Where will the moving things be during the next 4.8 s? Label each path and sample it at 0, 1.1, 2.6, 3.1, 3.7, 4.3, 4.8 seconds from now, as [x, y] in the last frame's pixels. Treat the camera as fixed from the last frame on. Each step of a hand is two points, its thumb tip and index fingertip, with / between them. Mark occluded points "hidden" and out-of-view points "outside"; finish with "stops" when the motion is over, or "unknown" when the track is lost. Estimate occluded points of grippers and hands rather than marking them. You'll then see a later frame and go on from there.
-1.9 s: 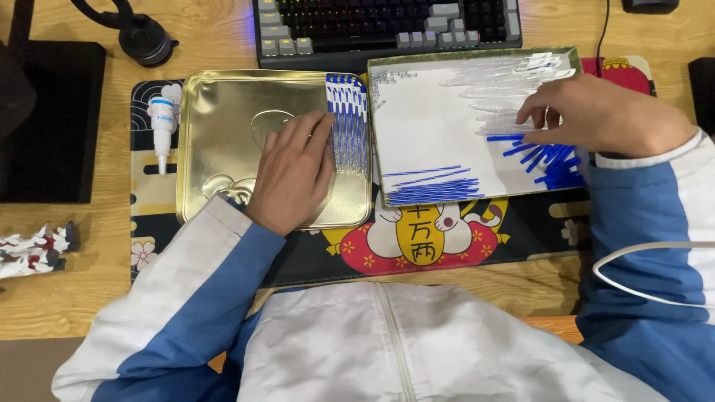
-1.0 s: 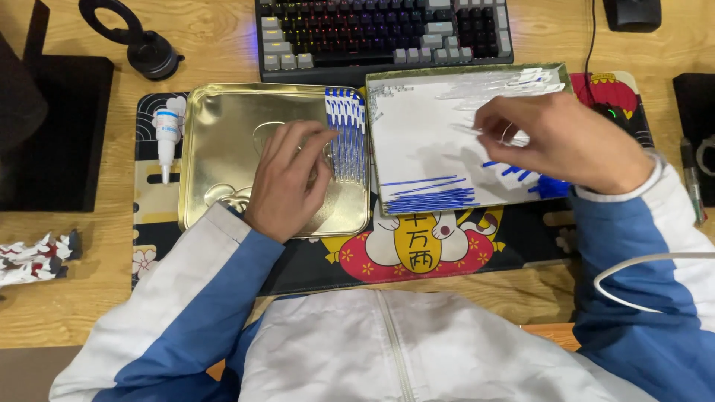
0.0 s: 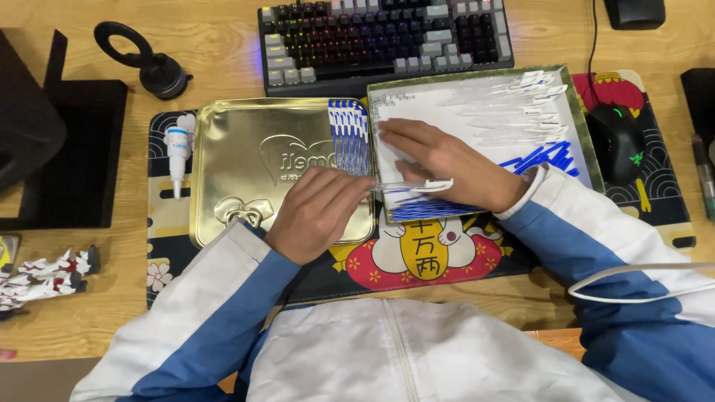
clear pen barrel with white clip: [408, 186] [381, 160] [379, 158] [375, 155] [377, 155] [372, 156] [378, 154]
thin blue ink refill: hidden [436, 193] hidden [437, 180] [509, 118] [460, 123] [372, 157]
left hand: [363, 194]/[377, 181] [345, 179]/[357, 163] [343, 176]/[355, 163] stops
right hand: [396, 162]/[380, 139] [431, 142]/[425, 138] [410, 204]/[408, 198] [422, 185]/[415, 178] [466, 137]/[458, 136] [429, 165]/[412, 113] [531, 191]/[517, 174]

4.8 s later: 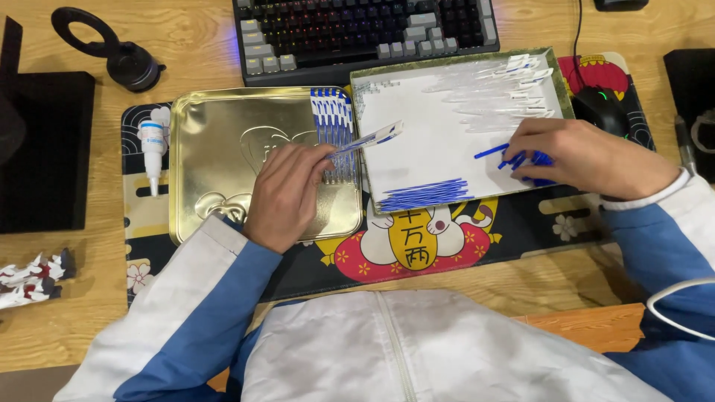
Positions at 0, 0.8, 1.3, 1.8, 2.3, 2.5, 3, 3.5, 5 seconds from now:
clear pen barrel with white clip: [360, 143] [362, 145] [364, 146] [366, 143] [370, 149] [364, 143] [360, 143] [363, 139] [368, 169]
thin blue ink refill: [353, 146] [355, 148] [357, 149] [358, 146] [361, 152] [356, 146] [352, 146] [355, 143] [361, 171]
blue pen plunger: hidden [523, 166] [473, 145] [440, 112] [429, 125] [433, 115] [425, 125] [432, 113] [401, 155]
left hand: [323, 163]/[333, 152] [325, 166]/[334, 152] [328, 167]/[337, 155] [322, 165]/[333, 151] [322, 167]/[336, 157] [316, 166]/[331, 153] [317, 165]/[329, 152] [312, 167]/[330, 150] [333, 184]/[353, 171]
right hand: [517, 175]/[503, 158] [519, 178]/[511, 168] [471, 154]/[460, 147] [433, 117]/[421, 109] [414, 142]/[403, 133] [424, 124]/[416, 120] [421, 135]/[409, 130] [425, 122]/[410, 116] [411, 156]/[378, 163]

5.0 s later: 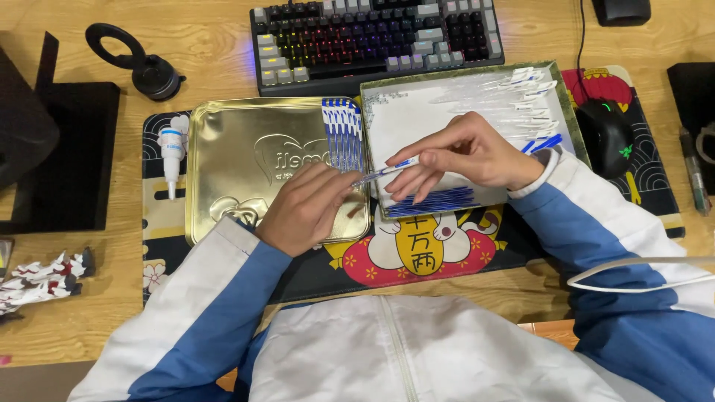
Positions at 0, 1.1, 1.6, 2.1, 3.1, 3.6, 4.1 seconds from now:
clear pen barrel with white clip: [378, 174] [379, 173] [308, 146] [320, 147] stops
thin blue ink refill: [371, 176] [371, 176] [308, 153] hidden hidden hidden hidden
blue pen plunger: [409, 162] [412, 160] [308, 112] hidden hidden hidden hidden
clear pen barrel with white clip: hidden hidden hidden hidden hidden [444, 138] [403, 147]
left hand: [344, 189]/[363, 177] [355, 190]/[367, 163] [317, 170]/[302, 128] [326, 173]/[314, 144] [324, 156]/[311, 125] [325, 156]/[315, 124] [325, 155]/[310, 129]
right hand: [419, 162]/[388, 169] [391, 178]/[378, 168] [435, 113]/[439, 28] [490, 136]/[486, 109] [494, 127]/[493, 125] [437, 147]/[433, 137] [398, 152]/[390, 145]

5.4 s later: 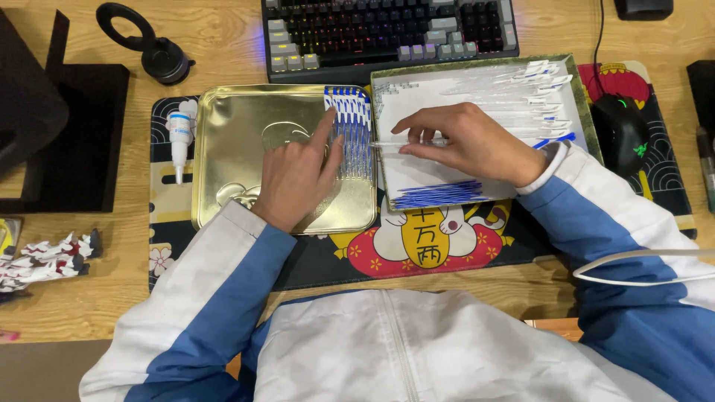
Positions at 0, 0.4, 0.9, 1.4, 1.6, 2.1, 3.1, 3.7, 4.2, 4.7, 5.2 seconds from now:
clear pen barrel with white clip: [410, 144] [398, 160] [402, 149] [404, 156] [404, 156] [386, 130] [386, 131] [387, 135] [384, 138] [383, 135] [382, 130]
thin blue ink refill: hidden hidden hidden hidden hidden hidden hidden hidden hidden [454, 163] [504, 95]
left hand: [339, 142]/[333, 112] [374, 172]/[386, 152] [368, 166]/[369, 151] [366, 171]/[377, 157] [368, 171]/[376, 159] [353, 157]/[361, 142] [353, 157]/[357, 140] [352, 155]/[362, 141] [352, 157]/[362, 143] [353, 157]/[361, 143] [350, 155]/[353, 141]
right hand: [405, 147]/[394, 131] [392, 164]/[385, 156] [421, 99]/[417, 83] [419, 115]/[416, 101] [422, 114]/[419, 107] [435, 115]/[425, 108] [442, 116]/[432, 117] [438, 127]/[429, 133] [435, 197]/[437, 192] [457, 166]/[424, 152] [499, 98]/[480, 109]

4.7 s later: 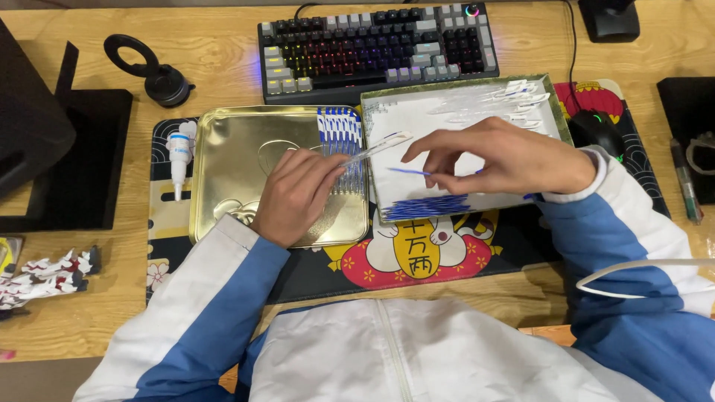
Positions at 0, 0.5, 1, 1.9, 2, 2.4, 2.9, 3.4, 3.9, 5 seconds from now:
thin blue ink refill: [436, 174] [476, 112] [468, 112] [371, 155] [370, 156] [369, 156] [368, 157] [371, 156] [372, 158] [366, 155]
blue pen plunger: hidden [496, 165] [496, 165] [496, 165] [499, 165] [503, 167] [493, 154] [452, 128] [437, 134] [434, 131]
right hand: [439, 177]/[409, 165] [471, 114]/[456, 125] [464, 102]/[449, 129] [507, 188]/[495, 176] [503, 189]/[495, 182] [495, 174]/[486, 161] [490, 167]/[480, 154] [436, 140]/[429, 132] [428, 146]/[421, 138] [430, 139]/[422, 133]

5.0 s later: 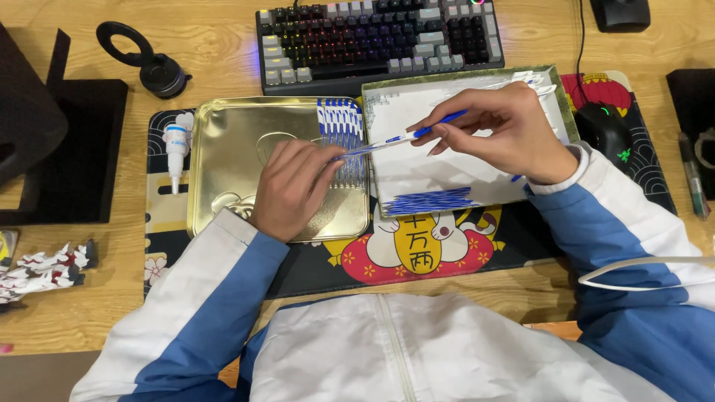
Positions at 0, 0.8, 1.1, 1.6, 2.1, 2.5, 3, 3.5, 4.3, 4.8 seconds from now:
clear pen barrel with white clip: [374, 146] [375, 148] [378, 156] [377, 171] [385, 165] [382, 155] [291, 138] [303, 145] [317, 145] [318, 146]
thin blue ink refill: [366, 148] [367, 152] [370, 157] [369, 171] [377, 166] [375, 158] [292, 146] [302, 152] hidden hidden
blue pen plunger: [440, 124] [432, 130] [428, 147] [421, 155] [416, 161] [414, 144] [287, 107] [303, 111] [314, 116] hidden
left hand: [340, 162]/[342, 151] [341, 167]/[348, 152] [342, 168]/[348, 153] [343, 172]/[352, 160] [350, 178]/[358, 163] [350, 173]/[361, 149] [299, 161]/[285, 121] [310, 162]/[302, 132] [313, 156]/[316, 138] [318, 160]/[317, 136]
right hand: [433, 132]/[425, 126] [419, 138]/[407, 132] [418, 165]/[393, 151] [417, 185]/[397, 185] [389, 180]/[370, 167] [390, 169]/[375, 131] [442, 131]/[435, 119] [448, 144]/[444, 131] [474, 126]/[482, 120] [482, 129]/[482, 116]

